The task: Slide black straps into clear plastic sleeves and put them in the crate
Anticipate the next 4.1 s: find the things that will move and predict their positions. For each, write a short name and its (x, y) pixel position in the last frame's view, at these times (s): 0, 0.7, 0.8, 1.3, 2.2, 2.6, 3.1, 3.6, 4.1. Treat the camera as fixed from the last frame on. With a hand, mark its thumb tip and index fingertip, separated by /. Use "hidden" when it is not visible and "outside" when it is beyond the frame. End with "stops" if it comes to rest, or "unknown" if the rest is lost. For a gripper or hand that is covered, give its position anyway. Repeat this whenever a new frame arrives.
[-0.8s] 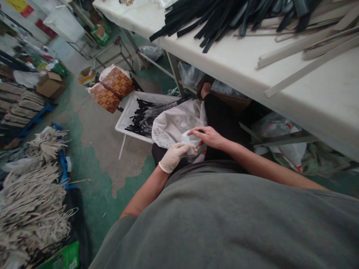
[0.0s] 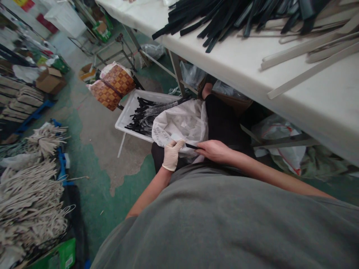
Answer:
black strap: (192, 146) (190, 145) (190, 145) (190, 144) (176, 141) (141, 157) (172, 154) (178, 147) (173, 149)
clear plastic sleeve: (178, 143) (180, 143) (180, 142) (178, 140) (157, 136) (78, 168) (151, 155) (149, 159) (146, 160)
left hand: (184, 140)/(183, 142) (180, 136)/(182, 139) (180, 137)/(182, 139) (178, 136)/(178, 138) (163, 135)/(169, 135) (115, 160)/(123, 154) (162, 150)/(167, 150) (161, 150)/(166, 149) (159, 148)/(164, 146)
right hand: (196, 152)/(198, 155) (197, 149)/(205, 156) (197, 149)/(205, 156) (196, 149)/(204, 154) (180, 142)/(185, 147) (167, 154)/(177, 159) (178, 154)/(181, 154) (184, 149)/(179, 139) (200, 162)/(186, 153)

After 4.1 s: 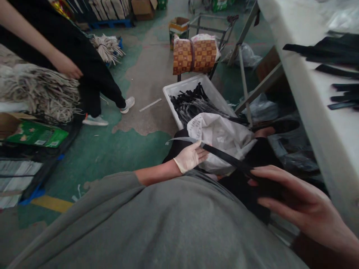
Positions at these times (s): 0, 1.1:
black strap: (224, 157) (189, 167)
clear plastic sleeve: (182, 139) (184, 153)
left hand: (201, 141)/(208, 144) (190, 116)/(194, 114)
right hand: (258, 194)/(253, 176) (278, 179)/(267, 176)

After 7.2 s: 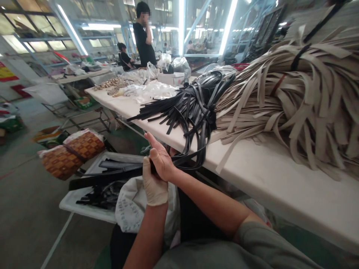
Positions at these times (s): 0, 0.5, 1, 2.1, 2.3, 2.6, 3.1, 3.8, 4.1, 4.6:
bunch of black straps: (140, 171) (149, 185) (169, 231) (181, 184) (182, 186) (180, 187) (183, 187) (171, 195) (168, 198) (164, 195)
clear plastic sleeve: hidden hidden hidden hidden hidden hidden hidden (148, 211) (159, 211) (146, 231)
left hand: (145, 157)/(154, 153) (104, 170)/(116, 176) (157, 215)/(160, 216) (167, 199)/(165, 198) (153, 196)/(153, 197) (142, 209)/(141, 204) (150, 203)/(147, 203) (147, 213)/(152, 200) (156, 214)/(161, 203) (143, 224)/(148, 234)
right hand: (147, 149)/(144, 134) (180, 210)/(174, 199) (209, 263)/(201, 258) (182, 189)/(181, 194) (181, 190)/(180, 194) (180, 190)/(179, 194) (180, 186)/(176, 189) (166, 204)/(170, 213) (160, 214)/(165, 215) (159, 216)/(162, 210)

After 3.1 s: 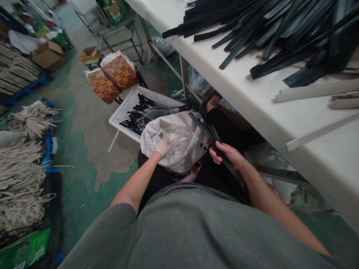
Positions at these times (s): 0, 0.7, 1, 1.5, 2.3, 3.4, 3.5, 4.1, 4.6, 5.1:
bunch of black straps: (217, 146) (202, 149) (198, 151) (193, 146) (200, 167) (190, 166) (189, 166) (190, 162) (203, 149) (188, 158)
clear plastic sleeve: hidden (173, 153) (184, 158) (169, 167) (158, 146) (157, 146) (157, 148) (149, 148) (153, 151) (162, 148)
black strap: hidden hidden hidden hidden hidden hidden hidden (172, 161) (182, 169) (178, 161)
left hand: (174, 145)/(171, 144) (172, 155)/(179, 146) (180, 159)/(188, 152) (167, 162)/(170, 169) (153, 138)/(159, 144) (155, 142)/(159, 145) (157, 144)/(159, 145) (161, 154)/(165, 149) (163, 155)/(167, 154) (166, 154)/(170, 156)
right hand: (214, 143)/(208, 144) (194, 155)/(195, 164) (185, 162)/(189, 163) (183, 162)/(188, 158) (197, 177)/(202, 188) (190, 181)/(192, 181) (190, 180)/(192, 180) (184, 167)/(189, 179) (191, 163)/(197, 163) (186, 172)/(189, 171)

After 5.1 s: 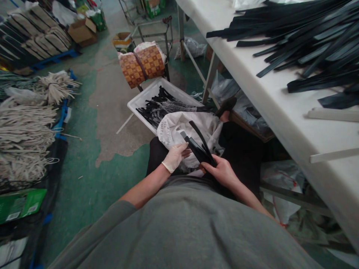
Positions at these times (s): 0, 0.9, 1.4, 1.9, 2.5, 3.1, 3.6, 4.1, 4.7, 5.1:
bunch of black straps: (205, 152) (179, 152) (182, 154) (184, 156) (179, 153) (192, 150) (220, 154) (250, 135) (260, 130) (244, 130)
clear plastic sleeve: (183, 136) (125, 138) (134, 152) (151, 151) (158, 154) (172, 157) (165, 176) (190, 179) (213, 162) (197, 169)
black strap: (195, 152) (155, 149) (156, 154) (172, 158) (172, 160) (175, 159) (166, 178) (194, 160) (218, 157) (206, 157)
left hand: (187, 142)/(188, 145) (153, 149)/(153, 149) (157, 157)/(156, 157) (170, 157)/(169, 157) (181, 159)/(178, 161) (158, 144)/(163, 144) (148, 131)/(153, 129) (195, 161)/(199, 162) (212, 168)/(211, 173) (205, 154)/(208, 152)
right hand: (202, 163)/(202, 164) (180, 166)/(181, 165) unknown

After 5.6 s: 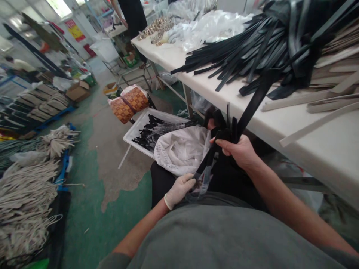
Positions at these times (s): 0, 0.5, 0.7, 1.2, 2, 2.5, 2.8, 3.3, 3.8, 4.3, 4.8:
bunch of black straps: (234, 131) (246, 127) (222, 105) (230, 149) (201, 156) (198, 157) (208, 157) (196, 163) (185, 165) (186, 163) (174, 165)
clear plastic sleeve: (202, 179) (183, 163) (166, 131) hidden hidden hidden hidden hidden hidden hidden hidden
black strap: (203, 166) (183, 163) (166, 131) hidden hidden hidden hidden hidden hidden hidden hidden
clear plastic sleeve: hidden hidden hidden hidden (191, 175) (189, 175) (98, 147) (167, 170) (159, 174) (148, 174) (148, 177)
black strap: hidden hidden hidden hidden hidden hidden hidden (187, 176) (182, 176) (179, 175) (173, 176)
left hand: (198, 180)/(201, 181) (160, 147)/(161, 146) (141, 120)/(147, 122) (179, 144)/(177, 143) (190, 187)/(192, 182) (188, 171)/(189, 174) (30, 142)/(26, 141) (164, 165)/(167, 168) (169, 167)/(172, 169) (157, 171)/(160, 171) (161, 173)/(166, 174)
right hand: (214, 140)/(212, 141) (228, 132)/(227, 131) (210, 116)/(212, 116) (219, 157)/(215, 158) (190, 169)/(201, 177) (195, 169)/(195, 173) (205, 162)/(199, 173) (194, 180)/(199, 184) (188, 180)/(190, 182) (188, 177)/(193, 179) (177, 176)/(185, 179)

